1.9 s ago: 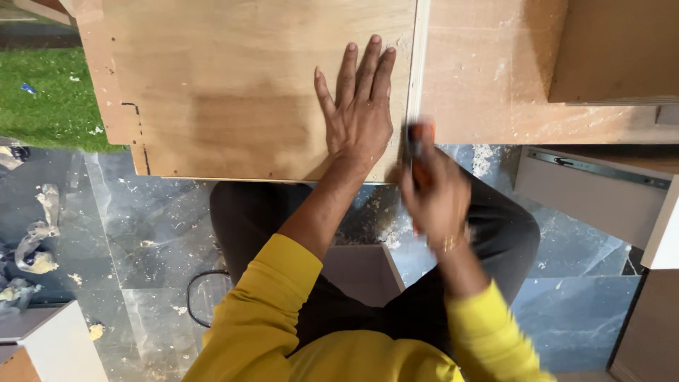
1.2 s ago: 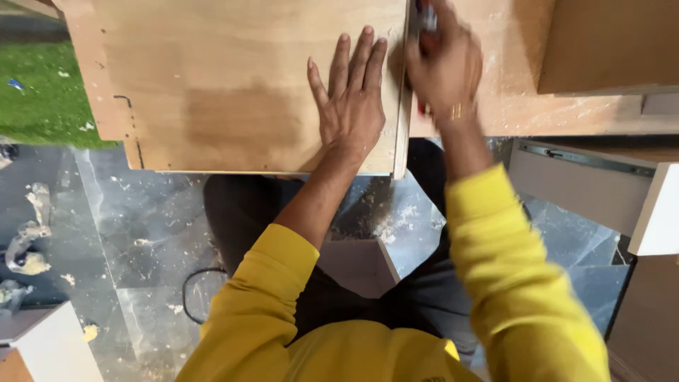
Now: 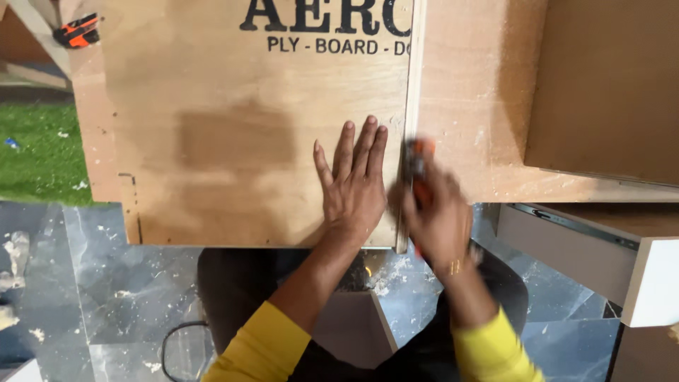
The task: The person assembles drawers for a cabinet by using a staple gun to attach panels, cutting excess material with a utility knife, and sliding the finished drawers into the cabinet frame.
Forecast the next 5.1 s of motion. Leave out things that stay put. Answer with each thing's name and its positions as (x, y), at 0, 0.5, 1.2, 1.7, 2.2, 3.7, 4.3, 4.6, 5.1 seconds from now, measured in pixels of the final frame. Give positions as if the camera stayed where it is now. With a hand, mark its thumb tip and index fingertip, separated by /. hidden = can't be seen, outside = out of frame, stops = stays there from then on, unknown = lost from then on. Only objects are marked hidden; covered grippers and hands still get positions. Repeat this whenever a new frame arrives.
small hand plane with orange knob: (418, 186) outside (425, 4) (406, 264) (414, 89) (402, 247) (425, 62) (447, 241) (433, 251)
plywood drawer with white front and AERO print: (260, 111) (266, 101) (270, 97) (257, 103) (257, 106) (256, 115) (260, 105) stops
left hand: (371, 168)/(381, 129) (370, 159)/(382, 119) (372, 155)/(384, 119) (364, 159)/(378, 118) (364, 154)/(375, 116) (360, 154)/(375, 112) (366, 156)/(377, 120) (387, 194)/(405, 166) (380, 246)/(395, 224)
right hand: (407, 175)/(430, 133) outside outside/(427, 0) (395, 261)/(415, 226) (402, 105)/(418, 64) (394, 245)/(408, 214) (413, 55)/(430, 32) (445, 236)/(465, 206) (437, 259)/(454, 222)

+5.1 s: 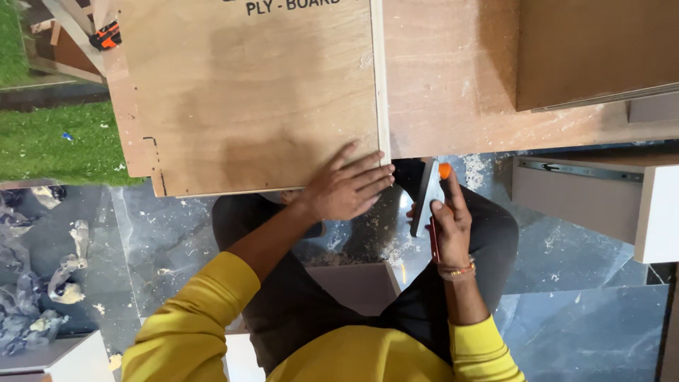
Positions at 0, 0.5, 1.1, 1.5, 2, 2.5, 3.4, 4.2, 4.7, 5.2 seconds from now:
small hand plane with orange knob: (430, 198) (395, 194) (387, 51) (405, 185) outside outside outside (466, 133) (476, 133) (511, 138)
plywood drawer with white front and AERO print: (260, 76) (250, 80) (257, 91) (257, 87) (263, 69) (270, 69) (272, 59) (253, 63) (243, 64) (244, 61)
left hand: (380, 198)/(393, 176) (360, 61)/(361, 24) (362, 69)/(358, 32) (365, 67)/(360, 28) (373, 69)/(367, 35) (375, 74)/(373, 38) (376, 74)/(378, 37) (366, 183)/(387, 172) (360, 162)/(381, 145) (373, 195)/(373, 155)
right hand: (433, 204)/(449, 170) (386, 211)/(402, 172) (388, 66)/(405, 21) (399, 210)/(415, 172) outside outside outside (475, 129)/(473, 101) (478, 127)/(481, 103) (495, 129)/(520, 118)

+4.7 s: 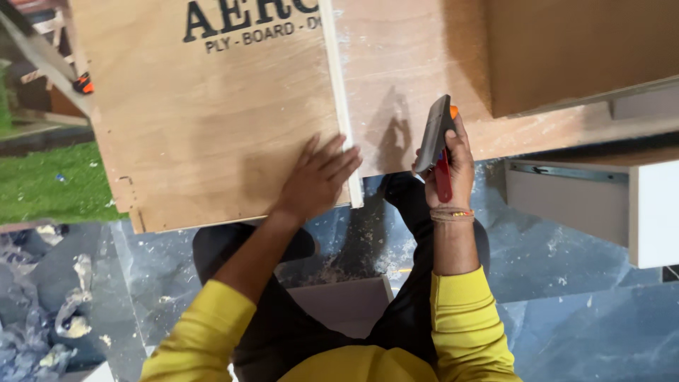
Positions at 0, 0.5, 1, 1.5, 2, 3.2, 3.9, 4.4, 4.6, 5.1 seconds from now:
small hand plane with orange knob: (437, 141) (474, 141) (642, 215) (662, 210) (645, 231) stops
plywood drawer with white front and AERO print: (217, 95) (218, 93) (219, 93) (222, 81) (223, 63) (232, 27) (395, 34) (399, 21) stops
left hand: (342, 179)/(361, 161) (358, 211)/(354, 171) (366, 203)/(359, 162) (343, 206)/(353, 176) (212, 183)/(174, 171) (151, 186)/(160, 183) (274, 161)/(285, 152) (337, 164)/(352, 156) (335, 162)/(352, 156) (342, 140)/(362, 130)
right hand: (451, 134)/(455, 112) (474, 136)/(498, 122) (625, 213)/outside (642, 213)/outside (467, 170)/(466, 159) (405, 120)/(392, 121) (535, 190)/(528, 191) (545, 179)/(554, 173) (545, 183)/(552, 176) (538, 194)/(545, 183)

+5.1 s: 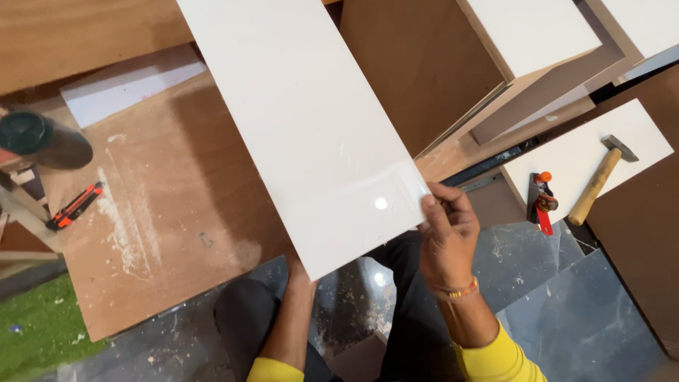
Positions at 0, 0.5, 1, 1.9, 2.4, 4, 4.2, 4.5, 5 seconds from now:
plywood drawer with white front and AERO print: (302, 127) (357, 101) (369, 57) (370, 42) (362, 39) (393, 43) stops
left hand: (296, 224)/(311, 211) (312, 194)/(330, 190) (339, 152)/(356, 151) (451, 53)/(430, 8) (473, 94)/(476, 55) unknown
right hand: (430, 197)/(431, 188) (460, 153)/(462, 147) (404, 140)/(454, 109) (457, 297)/(461, 283) (486, 304)/(486, 291) (419, 260)/(423, 247) (420, 260)/(422, 248) (422, 253)/(423, 241) (425, 252)/(423, 242)

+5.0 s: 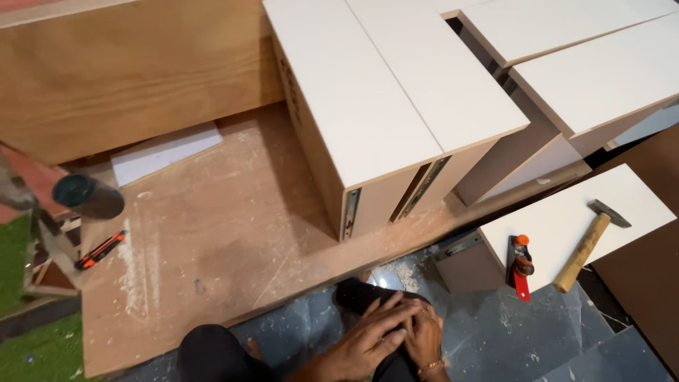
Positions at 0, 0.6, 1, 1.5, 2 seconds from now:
left hand: (402, 338)/(414, 309) outside/(355, 359) (248, 370)/(231, 349) (218, 373)/(209, 358) (222, 375)/(213, 362)
right hand: (403, 311)/(403, 300) (373, 355)/(325, 343) outside/(419, 340) (385, 211)/(400, 161) (397, 173)/(396, 152)

